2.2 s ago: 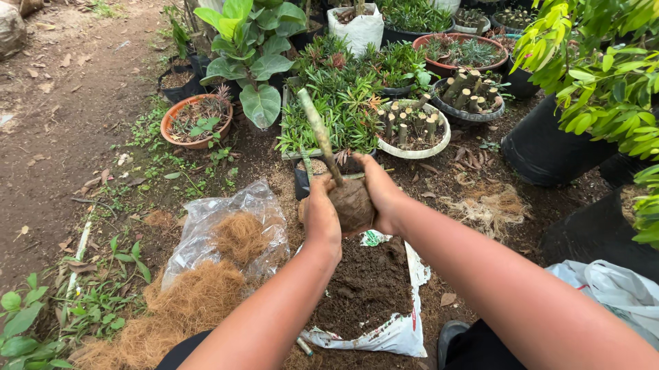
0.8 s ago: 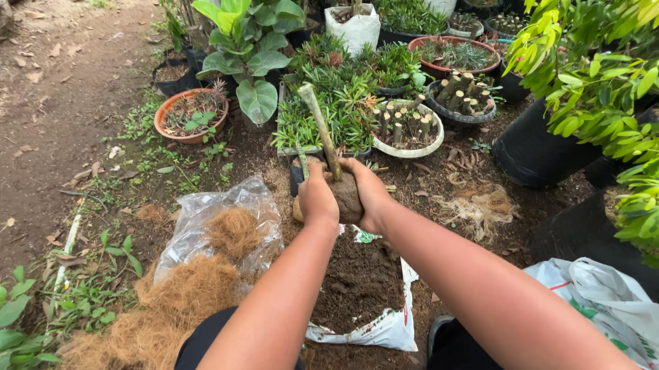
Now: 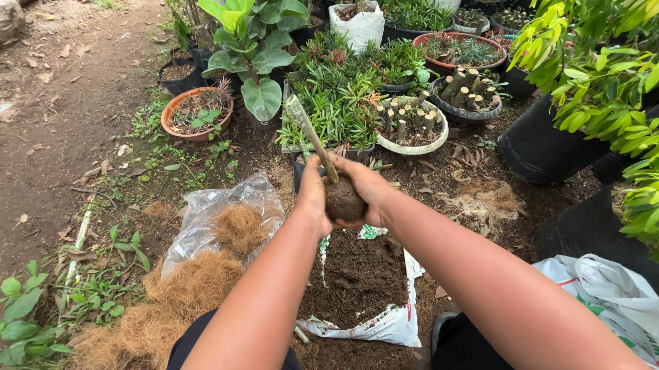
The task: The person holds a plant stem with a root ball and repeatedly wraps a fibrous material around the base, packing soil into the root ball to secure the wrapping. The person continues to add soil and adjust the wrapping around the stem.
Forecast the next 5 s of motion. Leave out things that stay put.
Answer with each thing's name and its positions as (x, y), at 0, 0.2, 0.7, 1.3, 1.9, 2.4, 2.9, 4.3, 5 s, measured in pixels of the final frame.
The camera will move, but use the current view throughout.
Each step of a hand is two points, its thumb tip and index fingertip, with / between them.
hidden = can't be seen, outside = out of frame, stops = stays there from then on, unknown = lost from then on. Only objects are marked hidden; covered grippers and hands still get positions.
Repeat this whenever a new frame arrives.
plant cutting with soil ball: (340, 191) (339, 192) (339, 183) (331, 181) (337, 185) (339, 193) (331, 186) (331, 183) (341, 171)
left hand: (319, 159)/(343, 175) (325, 159)/(341, 172) (316, 169)/(332, 174) (295, 153)/(311, 165) (313, 148)/(346, 158) (320, 153)/(331, 169) (314, 151)/(333, 157) (321, 161)/(329, 165) (301, 153)/(324, 154)
right hand: (333, 155)/(327, 179) (333, 161)/(325, 184) (342, 153)/(329, 180) (334, 152)/(326, 174) (341, 158)/(325, 172) (334, 164)/(320, 180) (340, 153)/(322, 175) (342, 160)/(329, 166) (358, 137)/(338, 158)

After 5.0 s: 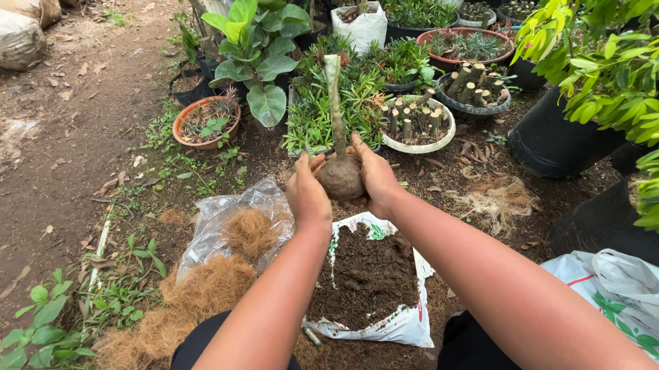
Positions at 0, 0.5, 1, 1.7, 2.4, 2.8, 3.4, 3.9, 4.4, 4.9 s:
plant cutting with soil ball: (341, 169) (337, 168) (333, 176) (321, 168) (315, 170) (319, 168) (314, 171) (341, 164) (341, 177) (334, 179)
left hand: (300, 152)/(324, 152) (300, 145)/(319, 140) (304, 149)/(328, 156) (303, 157)/(324, 164) (277, 149)/(306, 155) (296, 150)/(306, 153) (293, 150)/(309, 148) (314, 139)/(314, 140) (320, 150)/(343, 159) (311, 143)/(333, 152)
right hand: (357, 134)/(338, 156) (351, 137)/(326, 162) (346, 145)/(325, 160) (345, 145)/(329, 161) (304, 187)/(302, 153) (341, 137)/(325, 138) (330, 166)/(315, 146) (354, 146)/(337, 149) (349, 149)/(330, 168) (329, 174)/(320, 155)

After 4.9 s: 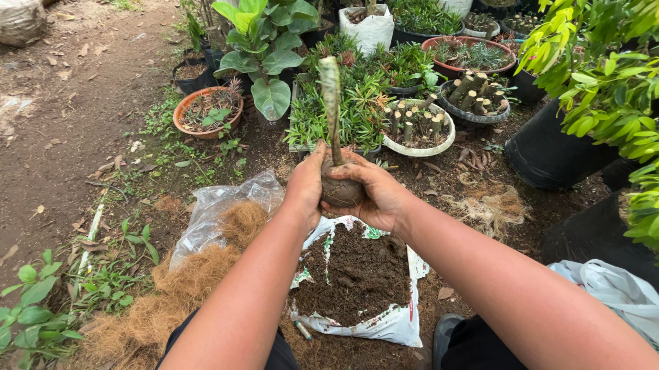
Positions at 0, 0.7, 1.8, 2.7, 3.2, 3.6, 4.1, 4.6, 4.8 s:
plant cutting with soil ball: (340, 177) (345, 178) (342, 167) (337, 173) (330, 173) (326, 174) (311, 174) (312, 179) (314, 178)
left hand: (319, 141)/(340, 150) (335, 150)/(349, 147) (313, 145)/(337, 157) (305, 142)/(328, 163) (294, 145)/(335, 157) (286, 145)/(328, 155) (269, 138)/(324, 148) (281, 139)/(329, 157) (282, 137)/(329, 157)
right hand: (336, 171)/(327, 152) (342, 171)/(333, 157) (355, 150)/(331, 155) (348, 158)/(331, 167) (356, 136)/(320, 163) (354, 147)/(331, 162) (332, 171)/(319, 162) (330, 176)/(316, 178) (324, 195)/(320, 185)

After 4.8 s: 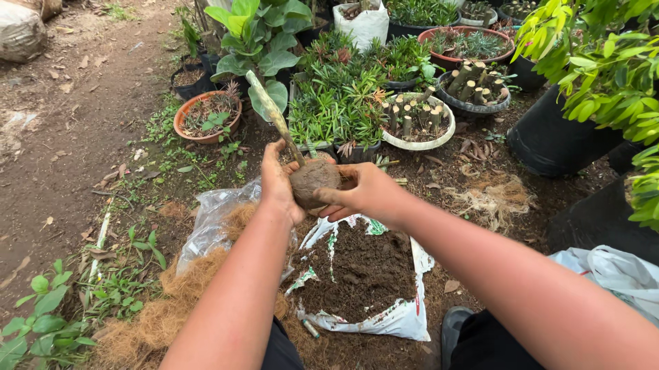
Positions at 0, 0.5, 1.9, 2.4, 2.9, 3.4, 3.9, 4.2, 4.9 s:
plant cutting with soil ball: (311, 177) (310, 179) (332, 173) (334, 166) (332, 166) (324, 168) (325, 157) (347, 160) (345, 168)
left hand: (276, 138)/(325, 155) (278, 137)/(325, 159) (301, 141)/(325, 146) (323, 141)/(335, 138) (298, 134)/(331, 144) (301, 143)/(317, 147) (298, 145)/(310, 139) (325, 137)/(323, 135) (329, 153)/(349, 162)
right hand: (321, 193)/(317, 183) (326, 187)/(324, 182) (325, 165)/(326, 152) (351, 156)/(328, 139) (322, 184)/(324, 150) (321, 211)/(318, 144) (359, 129)/(321, 144) (358, 138)/(341, 144) (355, 152)/(345, 157)

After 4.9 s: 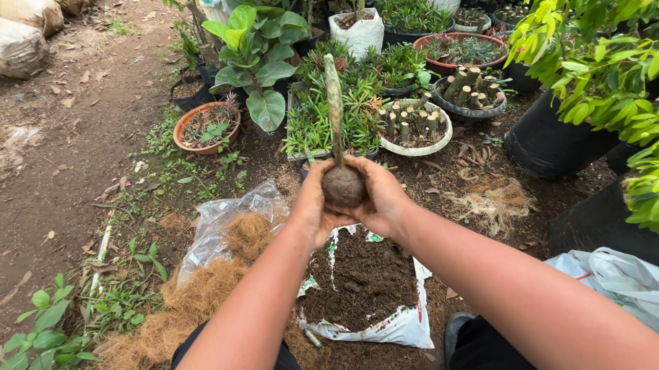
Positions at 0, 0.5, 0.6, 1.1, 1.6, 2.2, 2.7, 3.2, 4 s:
plant cutting with soil ball: (342, 177) (345, 181) (343, 180) (336, 190) (339, 197) (347, 162) (348, 183) (358, 180) (366, 181)
left hand: (326, 162)/(346, 171) (336, 165)/(353, 174) (329, 164)/(351, 173) (326, 167)/(346, 174) (308, 166)/(327, 178) (307, 143)/(333, 153) (318, 160)/(332, 164) (343, 159)/(357, 175) (384, 189)/(356, 171)
right hand: (352, 161)/(341, 166) (355, 164)/(344, 162) (354, 161)/(341, 166) (338, 178)/(330, 172) (345, 169)/(327, 177) (387, 143)/(363, 149) (363, 156)/(350, 168) (365, 158)/(353, 164) (392, 154)/(369, 174)

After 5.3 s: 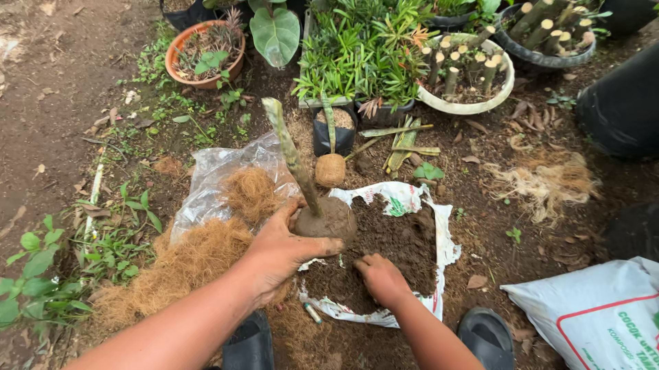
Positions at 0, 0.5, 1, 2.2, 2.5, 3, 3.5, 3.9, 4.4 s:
plant cutting with soil ball: (320, 215) (322, 214) (322, 189) (342, 232) (344, 226) (343, 224) (351, 235) (347, 230) (346, 231)
left hand: (335, 247)/(307, 206) (332, 245)/(316, 199) (321, 214)/(323, 175) (329, 221)/(344, 196) (326, 225)/(356, 192) (332, 227)/(358, 191) (362, 259)/(372, 200) (352, 268)/(364, 195) (359, 273)/(367, 192)
right hand: (370, 274)/(357, 262) (363, 243)/(363, 233) (379, 164)/(379, 142) (372, 243)/(362, 190) (373, 220)/(380, 178) (368, 198)/(347, 185) (362, 203)/(335, 195) (366, 198)/(331, 199) (354, 200)/(333, 194)

